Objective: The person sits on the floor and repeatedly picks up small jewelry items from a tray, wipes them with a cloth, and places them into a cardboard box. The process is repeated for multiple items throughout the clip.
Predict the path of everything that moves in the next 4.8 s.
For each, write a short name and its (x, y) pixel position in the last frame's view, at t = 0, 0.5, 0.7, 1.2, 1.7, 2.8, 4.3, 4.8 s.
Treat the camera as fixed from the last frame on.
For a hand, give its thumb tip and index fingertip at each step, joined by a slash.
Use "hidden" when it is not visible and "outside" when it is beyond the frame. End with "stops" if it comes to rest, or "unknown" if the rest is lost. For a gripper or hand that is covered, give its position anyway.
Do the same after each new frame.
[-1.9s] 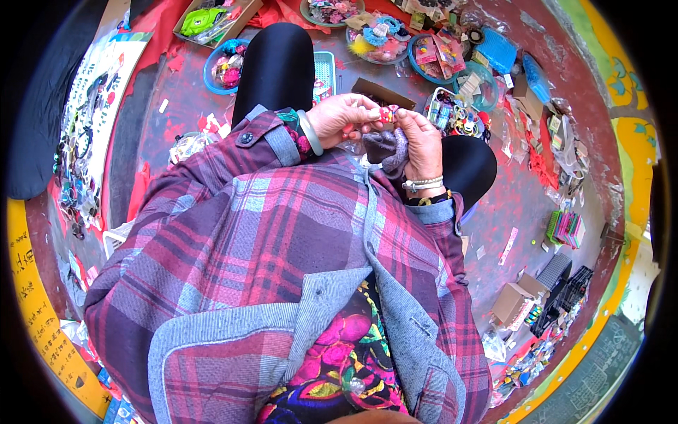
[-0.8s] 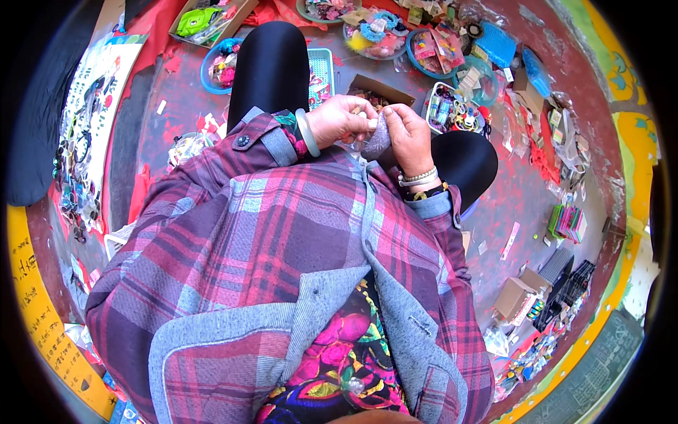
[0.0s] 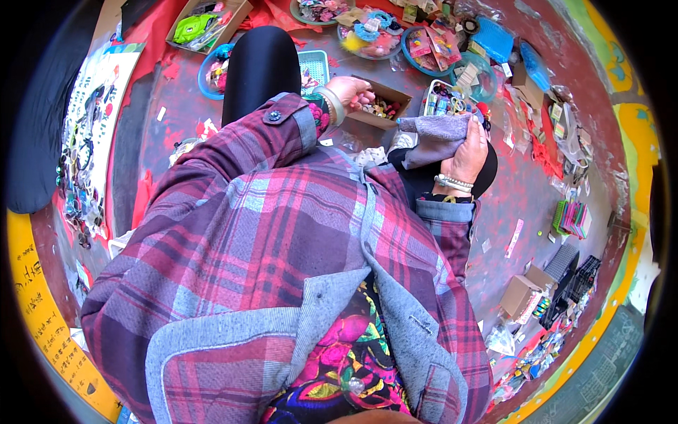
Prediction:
purple-grey cloth: (434, 138) (428, 139) (425, 139) (403, 143) (378, 147) (389, 134) (416, 129) (412, 126)
pink and gold hair clips: hidden (371, 108) (366, 117) (355, 136) (392, 105) hidden hidden hidden
left hand: (369, 83)/(371, 87) (372, 89)/(396, 98) (370, 98)/(390, 109) (371, 101)/(377, 131) (381, 103)/(392, 102) (384, 132)/(389, 137) (326, 136)/(327, 136) (328, 144)/(330, 141)
right hand: (478, 119)/(468, 113) (472, 117)/(463, 111) (463, 115)/(453, 109) (378, 136)/(374, 122) (393, 117)/(389, 111) (402, 108)/(396, 105) (455, 111)/(444, 106) (446, 113)/(436, 112)

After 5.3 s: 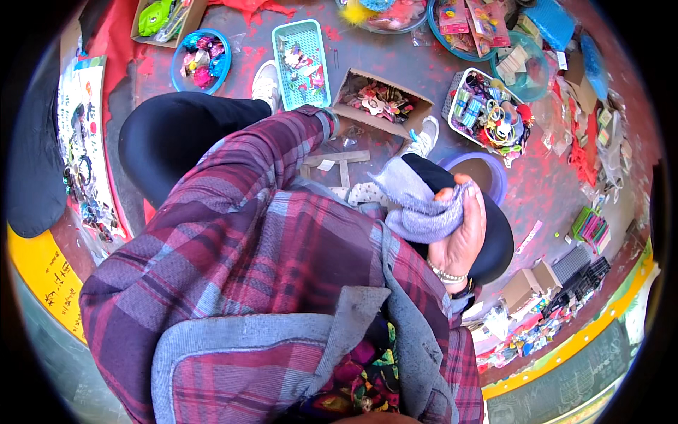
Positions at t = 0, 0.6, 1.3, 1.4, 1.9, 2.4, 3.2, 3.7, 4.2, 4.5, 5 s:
purple-grey cloth: (422, 204) (476, 304) (455, 244) (424, 244) (392, 237) (387, 235) (428, 221) (442, 220) (450, 218) (446, 221) (440, 218)
pale lavender hair clip: hidden hidden (353, 217) (366, 235) hidden hidden (378, 271) (384, 262) hidden hidden hidden
pinkish metal hair clip: hidden hidden hidden hidden hidden hidden hidden hidden (365, 137) (348, 200) (364, 204)
left hand: (346, 121)/(347, 116) (320, 119)/(321, 113) (324, 206)/(332, 199) (335, 225)/(346, 218) (371, 241)/(379, 243) (365, 230)/(369, 225) (352, 264)/(360, 259) (345, 259)/(366, 274) (392, 124)/(395, 127) (356, 194)/(387, 181) (353, 199)/(370, 189)
right hand: (474, 191)/(460, 177) (535, 341)/(545, 301) (480, 247)/(469, 223) (451, 243)/(430, 216) (381, 229)/(386, 212) (373, 236)/(375, 212) (465, 217)/(451, 196) (483, 220)/(474, 205) (492, 221)/(480, 206) (485, 223)/(474, 207) (477, 219)/(464, 202)

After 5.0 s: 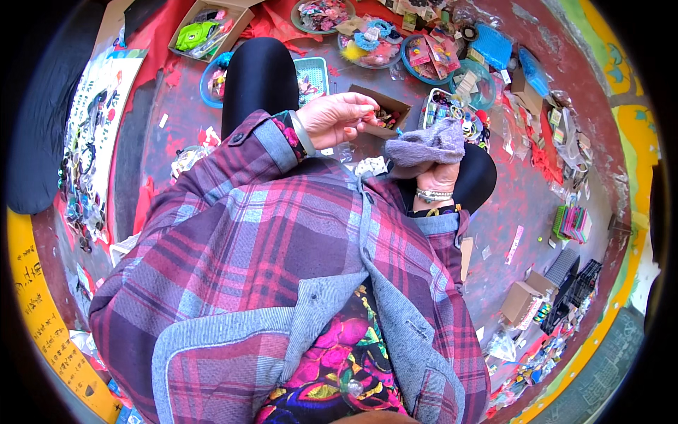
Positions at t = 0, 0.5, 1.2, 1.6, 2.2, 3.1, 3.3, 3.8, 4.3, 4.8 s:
purple-grey cloth: (427, 145) (402, 144) (405, 140) (403, 141) (439, 145) (427, 142) (420, 139) (413, 145) (440, 145) (431, 145)
pinkish metal hair clip: (373, 114) (372, 141) hidden hidden hidden hidden hidden hidden hidden hidden
red hair clip: hidden hidden hidden hidden hidden (389, 117) (399, 133) (391, 119) (385, 109) hidden
left hand: (366, 105)/(376, 105) (378, 133)/(382, 141) (386, 133)/(386, 141) (386, 139)/(386, 142) (372, 104)/(371, 116) (386, 111)/(392, 120) (394, 128)/(391, 143) (401, 140)/(394, 154) (385, 109)/(379, 122) (378, 94)/(388, 96)
right hand: (453, 135)/(441, 127) (394, 143)/(394, 129) (405, 132)/(403, 123) (404, 133)/(403, 125) (473, 140)/(461, 126) (450, 133)/(434, 118) (427, 136)/(418, 118) (413, 137)/(409, 129) (465, 138)/(455, 129) (458, 135)/(446, 127)

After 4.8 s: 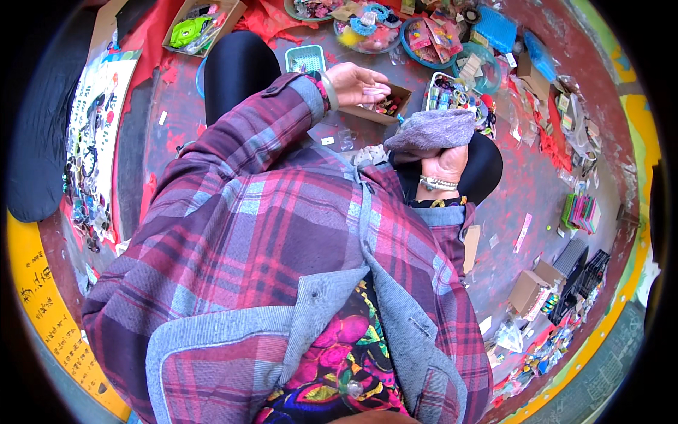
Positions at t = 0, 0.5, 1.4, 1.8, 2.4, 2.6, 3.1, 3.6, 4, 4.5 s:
purple-grey cloth: (432, 131) (426, 128) (414, 126) (417, 127) (438, 142) (429, 133) (420, 122) (421, 128) (414, 114) (404, 123)
pale pink hair clip: hidden (383, 111) (396, 114) (404, 113) hidden hidden hidden hidden hidden hidden
left hand: (375, 79)/(386, 82) (374, 108)/(393, 100) (397, 112)/(399, 115) (394, 110)/(395, 108) (339, 71)/(341, 74) (288, 69)/(292, 71) (282, 96)/(280, 97) (318, 159)/(320, 155) stops
right hand: (461, 120)/(447, 112) (448, 116)/(435, 108) (409, 120)/(410, 108) (435, 115)/(423, 107) (469, 132)/(453, 117) (464, 125)/(444, 109) (464, 120)/(439, 102) (449, 117)/(426, 107) (439, 103)/(418, 97) (430, 110)/(414, 105)

